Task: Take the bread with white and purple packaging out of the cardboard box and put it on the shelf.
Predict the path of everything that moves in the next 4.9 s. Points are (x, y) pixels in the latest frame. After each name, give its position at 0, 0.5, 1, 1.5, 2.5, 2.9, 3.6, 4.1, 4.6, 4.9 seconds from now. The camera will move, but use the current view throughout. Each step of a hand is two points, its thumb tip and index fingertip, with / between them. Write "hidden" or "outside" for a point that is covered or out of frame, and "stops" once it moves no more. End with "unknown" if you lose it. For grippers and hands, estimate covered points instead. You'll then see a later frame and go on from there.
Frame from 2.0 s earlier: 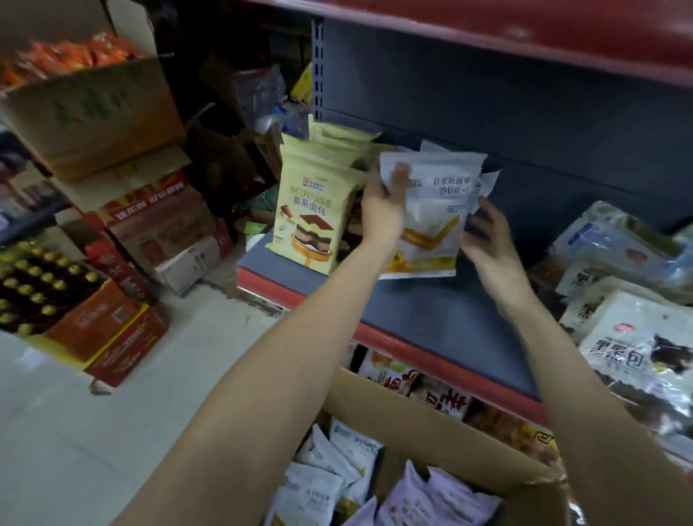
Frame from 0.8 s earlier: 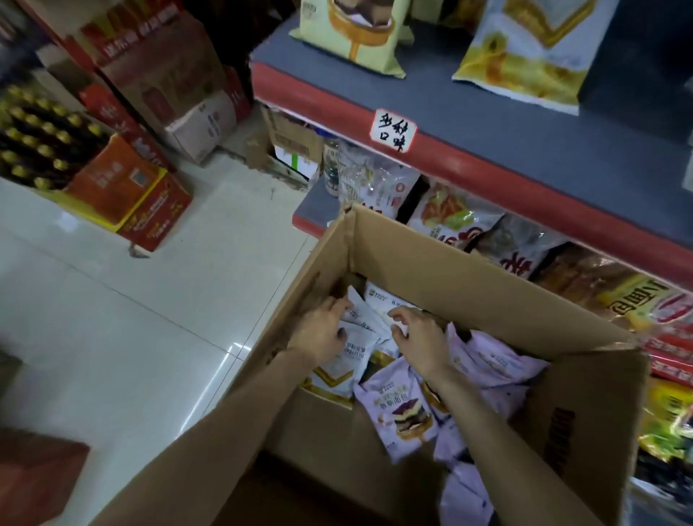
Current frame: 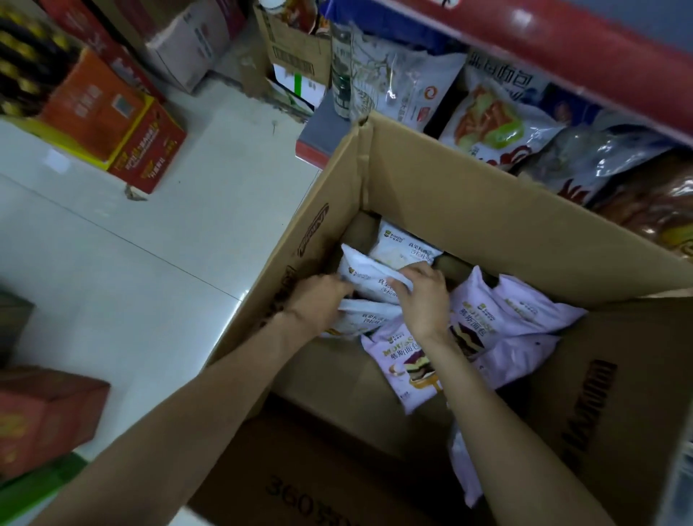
white toast bread packet: (358, 319) (383, 254) outside outside outside stops
white toast bread packet: (372, 277) (652, 227) hidden hidden hidden hidden hidden hidden hidden hidden
white toast bread packet: (404, 249) (404, 249) (404, 249) (404, 249) (404, 249) (404, 249) (383, 268) (455, 106) outside outside
left hand: (344, 299)/(347, 290) (350, 220)/(340, 228) outside unknown
right hand: (391, 279)/(395, 273) (680, 214)/(643, 232) unknown

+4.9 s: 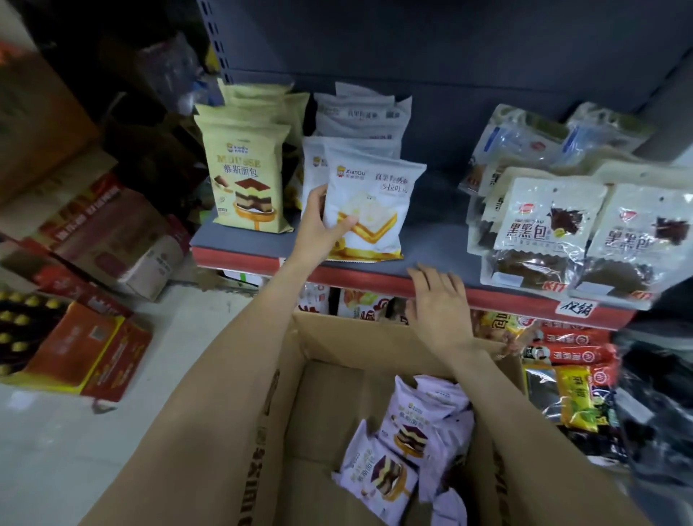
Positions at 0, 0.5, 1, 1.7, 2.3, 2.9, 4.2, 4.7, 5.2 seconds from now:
purple mousse bread packet: (377, 473) (377, 473) (377, 473) (366, 464) (325, 441) (317, 346) (427, 215) (427, 188) (444, 169)
purple mousse bread packet: (447, 449) (447, 449) (447, 449) (429, 471) (439, 445) (511, 345) (480, 116) stops
left hand: (356, 218)/(334, 192) (343, 320)/(346, 309) (360, 473)/(338, 447) (354, 479)/(336, 470) (325, 455)/(296, 444) (299, 345)/(289, 351) (434, 172)/(425, 165) (368, 246)/(369, 205) (381, 234)/(375, 205)
right hand: (414, 310)/(416, 278) (424, 367)/(413, 357) (456, 457)/(449, 431) (445, 455)/(434, 435) (457, 444)/(470, 423) (531, 343)/(558, 315) (458, 199)/(479, 143) (458, 162)/(482, 126) (442, 202)/(441, 166)

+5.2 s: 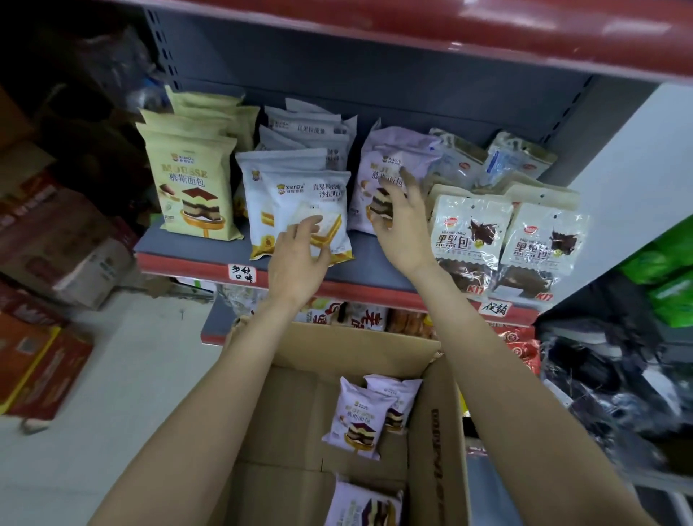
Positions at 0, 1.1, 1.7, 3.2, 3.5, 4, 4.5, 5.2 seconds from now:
purple mousse bread packet: (392, 182) hidden (405, 144) stops
purple mousse bread packet: (360, 419) (360, 422) (313, 396) (389, 226) (395, 214) stops
purple mousse bread packet: (396, 400) (385, 403) (394, 392) (393, 162) stops
purple mousse bread packet: (364, 506) (364, 506) (364, 506) (364, 506) (364, 506) (359, 522) (341, 525) (365, 339)
left hand: (325, 243)/(320, 216) (354, 424)/(336, 381) (305, 397)/(286, 378) (378, 236)/(339, 206) (323, 305)/(320, 292) (305, 509)/(295, 513) (322, 506)/(321, 500) (335, 320)/(315, 292)
right hand: (379, 215)/(379, 182) (402, 397)/(403, 403) (420, 393)/(425, 389) (411, 267)/(409, 235) (407, 353)/(394, 337) (350, 503)/(348, 463) (341, 492)/(348, 487) (390, 360)/(388, 347)

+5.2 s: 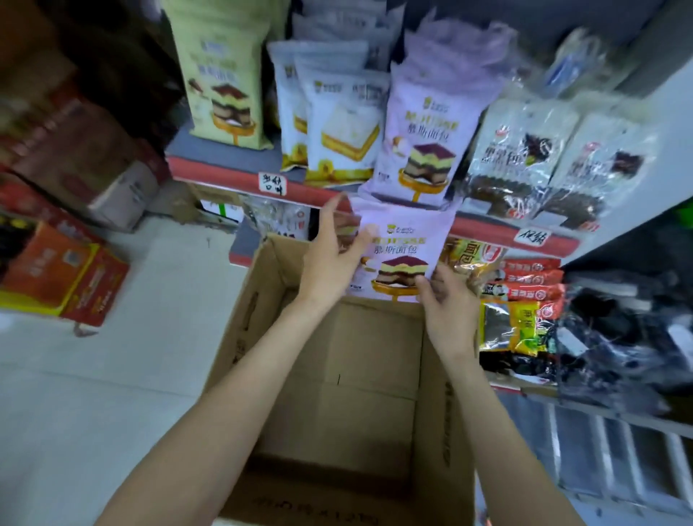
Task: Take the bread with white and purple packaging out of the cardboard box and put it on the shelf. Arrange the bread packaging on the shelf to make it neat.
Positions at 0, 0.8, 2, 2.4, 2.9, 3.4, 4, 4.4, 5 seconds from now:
purple mousse bread packet: (397, 249) (400, 141) (393, 144) stops
white and brown chocolate bun packet: (601, 174) (601, 174) (601, 174) (601, 174) (604, 181) (607, 174) (614, 180) (617, 177) (603, 181)
blue and white bread packet: (579, 60) (579, 60) (579, 60) (579, 60) (579, 60) (579, 60) (588, 73) (602, 68) (591, 68)
left hand: (369, 228)/(349, 200) (368, 169)/(358, 148) (559, 209)/(561, 176) (614, 189)/(625, 118) (577, 215)/(634, 121) (620, 182)/(630, 111) (622, 162)/(619, 116) (621, 159)/(622, 114) (594, 166)/(608, 116)
right hand: (418, 275)/(418, 263) (432, 173)/(428, 167) (653, 255)/(649, 227) (691, 166)/(680, 149) (640, 115)/(627, 103) (652, 115)/(635, 112) (635, 87)/(622, 83) (656, 61)/(640, 71) (648, 37)/(627, 38)

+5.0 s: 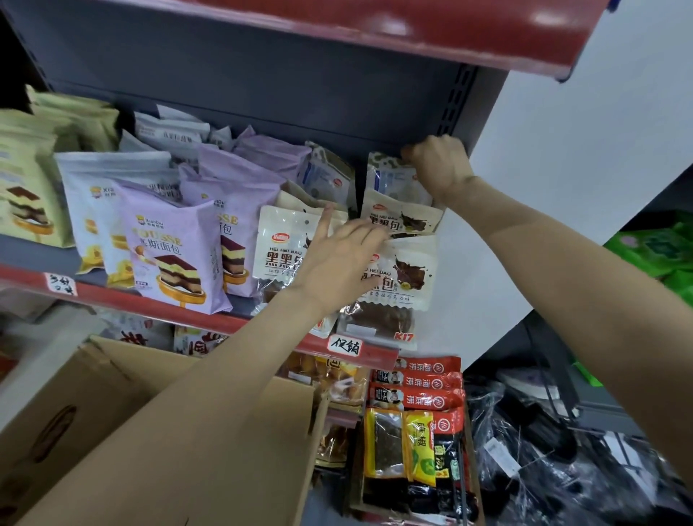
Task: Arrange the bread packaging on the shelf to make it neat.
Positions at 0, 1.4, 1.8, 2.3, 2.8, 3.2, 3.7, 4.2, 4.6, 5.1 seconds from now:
white and brown chocolate bun packet: (289, 260) (303, 273) (304, 273) (306, 275) (311, 272) (304, 270) stops
blue and white bread packet: (396, 180) (387, 192) (387, 192) (387, 192) (393, 183) (410, 176) stops
left hand: (383, 272)/(387, 224) (313, 256)/(317, 208) (318, 251)/(320, 208) (318, 246)/(321, 207) (337, 244)/(336, 198) (350, 211)/(348, 194) (300, 233)/(301, 214) (261, 211)/(290, 202) (302, 186)/(303, 184) (305, 222)/(306, 201)
right hand: (429, 157)/(417, 157) (360, 159)/(344, 158) (349, 171)/(338, 162) (336, 146)/(334, 156) (410, 206)/(402, 191) (413, 190)/(411, 192) (315, 194)/(321, 195) (329, 176)/(325, 168) (340, 200)/(339, 202) (405, 194)/(400, 191)

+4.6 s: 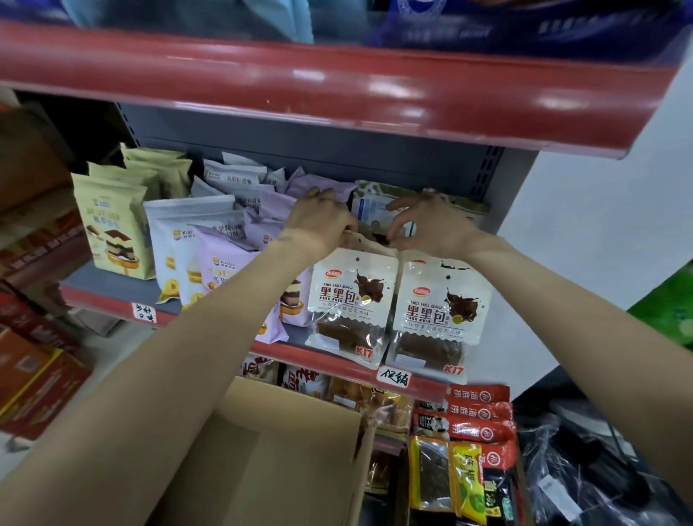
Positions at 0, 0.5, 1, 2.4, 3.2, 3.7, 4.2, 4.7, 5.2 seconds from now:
left hand: (352, 225)/(352, 222) (358, 261)/(358, 241) (372, 359)/(346, 278) (425, 342)/(454, 262) (422, 245)/(408, 248) (447, 344)/(465, 278) (439, 362)/(452, 305) (378, 325)/(381, 294) (336, 335)/(338, 298)
right hand: (388, 238)/(387, 238) (453, 234)/(447, 230) (432, 359)/(475, 300) (487, 248)/(482, 221) (481, 285)/(482, 277) (478, 292)/(484, 277) (480, 268)/(449, 266) (467, 305)/(471, 275) (390, 336)/(396, 297)

